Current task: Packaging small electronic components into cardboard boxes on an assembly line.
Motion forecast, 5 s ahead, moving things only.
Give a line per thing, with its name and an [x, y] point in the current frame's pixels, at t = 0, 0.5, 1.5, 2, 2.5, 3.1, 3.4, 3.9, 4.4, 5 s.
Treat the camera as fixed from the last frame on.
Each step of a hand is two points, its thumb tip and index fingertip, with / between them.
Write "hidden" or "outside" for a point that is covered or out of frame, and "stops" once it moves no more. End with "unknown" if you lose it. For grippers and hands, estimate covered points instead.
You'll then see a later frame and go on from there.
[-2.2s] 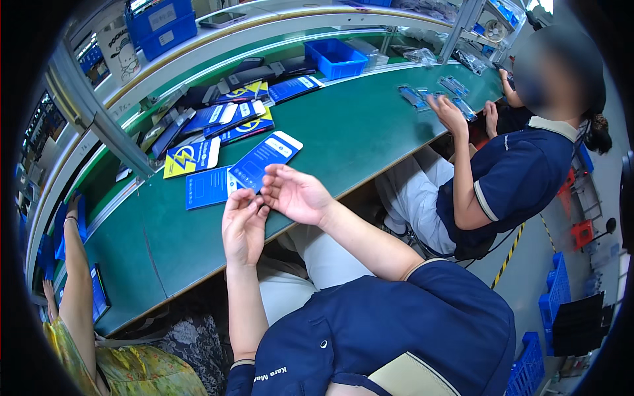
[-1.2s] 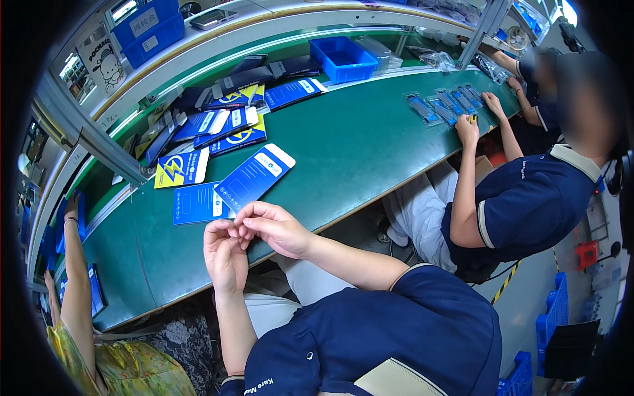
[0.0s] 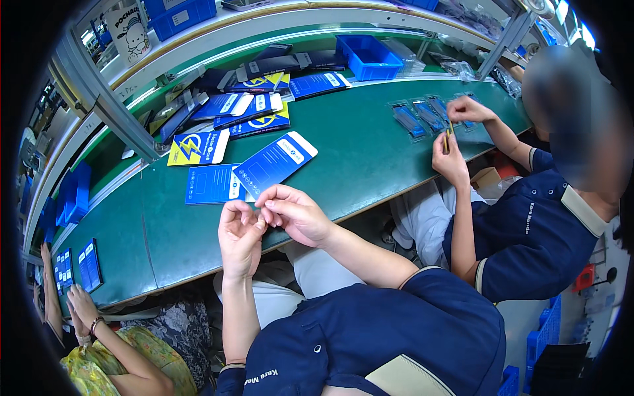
left hand: [263, 221]/[246, 208] [260, 220]/[245, 217] [260, 220]/[242, 224] [258, 222]/[241, 223] stops

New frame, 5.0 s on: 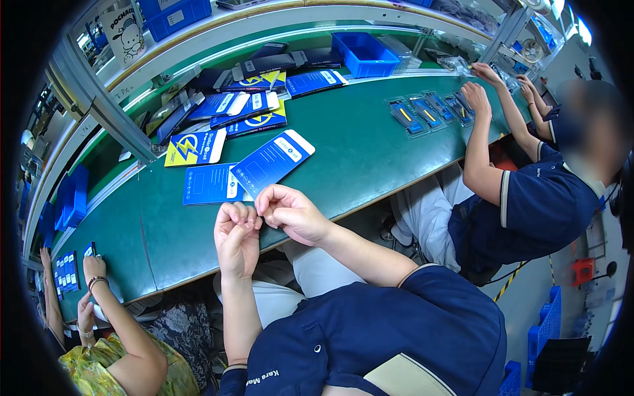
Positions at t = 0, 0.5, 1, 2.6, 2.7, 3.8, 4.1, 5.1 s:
blue cardboard box with white flap: [272, 162] [272, 162] [272, 162] [272, 162] [272, 162] [272, 162] [272, 162] [281, 217]
left hand: [250, 223]/[236, 219] [250, 219]/[237, 218] [249, 218]/[238, 219] [249, 219]/[237, 218] [249, 219]/[238, 218] [240, 218]/[233, 218] [241, 218]/[232, 218] [289, 243]/[272, 208]
right hand: [269, 219]/[264, 209] [264, 219]/[261, 212] [263, 220]/[261, 213] [262, 219]/[261, 212] [262, 220]/[261, 212] [268, 211]/[269, 205] [269, 207]/[268, 201] [362, 135]/[374, 104]

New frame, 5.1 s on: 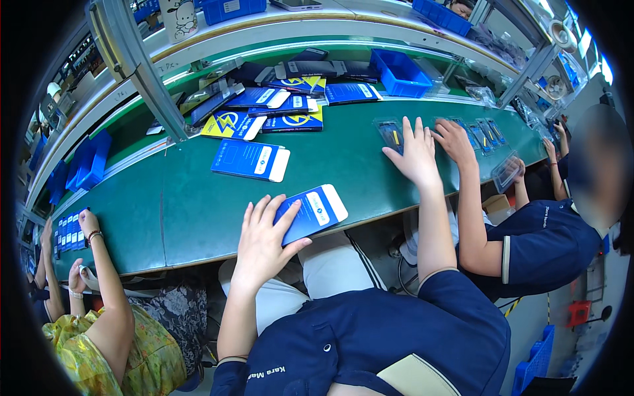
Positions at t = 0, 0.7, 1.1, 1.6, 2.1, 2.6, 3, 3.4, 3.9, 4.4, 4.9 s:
clear blister tray with component: [390, 134] [390, 134] [390, 134] [390, 134] [390, 134] [390, 134] [390, 134] [390, 134] [390, 134] [390, 134] [372, 139]
right hand: [389, 150]/[404, 121] [362, 178]/[377, 149] [362, 178]/[375, 150] [323, 195]/[322, 185] [322, 197]/[322, 187] [327, 193]/[327, 183] [327, 196]/[327, 186] [324, 196]/[324, 185] [323, 197]/[324, 188] [326, 194]/[327, 186] [369, 136]/[390, 103]

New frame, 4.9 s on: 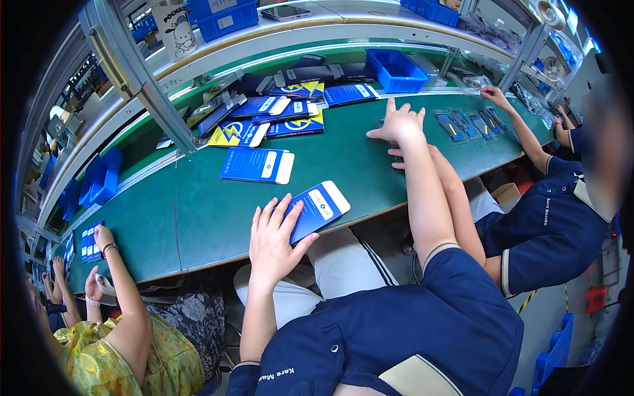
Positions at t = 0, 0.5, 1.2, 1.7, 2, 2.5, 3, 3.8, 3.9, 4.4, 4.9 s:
blue cardboard box with white flap: [311, 211] [311, 211] [302, 212] [318, 220] [294, 182] [311, 186] [323, 180] [173, 194] [137, 205] stops
clear blister tray with component: [377, 137] [359, 143] [353, 159] [355, 209] hidden hidden hidden hidden hidden hidden hidden
left hand: [314, 235]/[300, 204] [310, 236]/[298, 204] [318, 225]/[300, 196] [331, 238]/[320, 194] [319, 209]/[277, 163] [255, 184]/[240, 176] [249, 181]/[233, 168] [171, 198]/[156, 183] [184, 170]/[170, 152] [232, 123]/[229, 118] [257, 139]/[251, 142]
right hand: [371, 135]/[389, 101] [345, 150]/[350, 127] [353, 173]/[349, 149] [340, 197]/[343, 190] [332, 172]/[313, 152] [283, 200]/[280, 189] [277, 191]/[288, 173] [263, 218]/[258, 191] [258, 216]/[250, 186] [249, 198]/[239, 171] [254, 197]/[240, 169]

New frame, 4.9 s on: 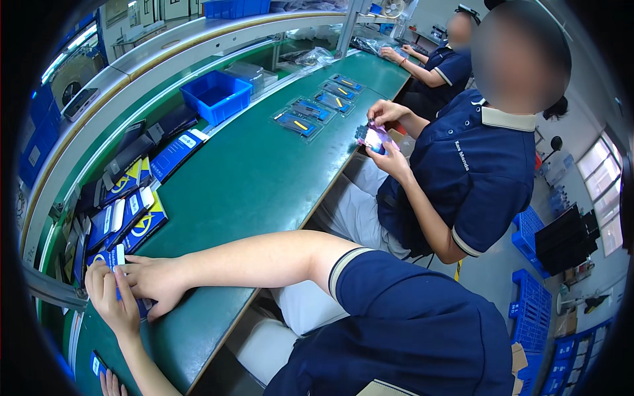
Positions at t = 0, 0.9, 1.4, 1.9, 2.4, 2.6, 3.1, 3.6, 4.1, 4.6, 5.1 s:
blue cardboard box with white flap: [127, 289] [120, 304] [116, 313] stops
left hand: [115, 271]/[114, 276] [140, 274]/[135, 271] [123, 276]/[99, 253] [133, 275]/[107, 252] [149, 273]/[141, 254] unknown
right hand: [156, 321]/[127, 301] [153, 323]/[133, 311] [123, 191]/[140, 208] [117, 257]/[142, 258] [163, 319]/[140, 305] [165, 324]/[144, 310] [165, 324]/[143, 310] [164, 322]/[145, 310] stops

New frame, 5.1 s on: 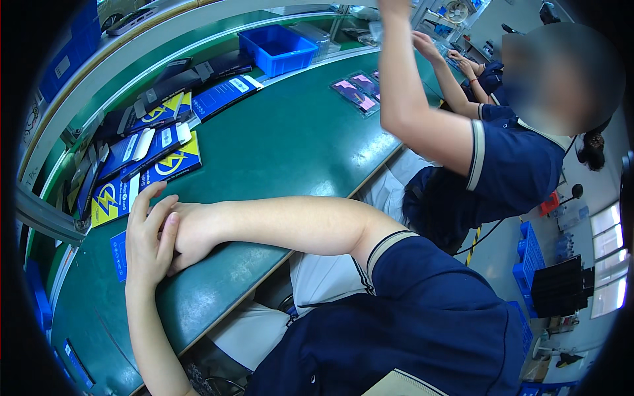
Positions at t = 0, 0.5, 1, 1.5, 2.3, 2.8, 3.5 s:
blue cardboard box with white flap: [119, 255] [119, 255] [119, 255] [119, 255] [119, 255] [168, 239] [192, 251]
clear blister tray with component: [356, 96] [356, 96] [356, 96] [356, 96] [356, 96] [278, 141] [257, 189]
right hand: [171, 273]/[155, 256] [170, 272]/[154, 256] [170, 272]/[155, 257] [171, 273]/[157, 256] [187, 258]/[168, 237] [278, 156]/[278, 123] [271, 198]/[257, 167]

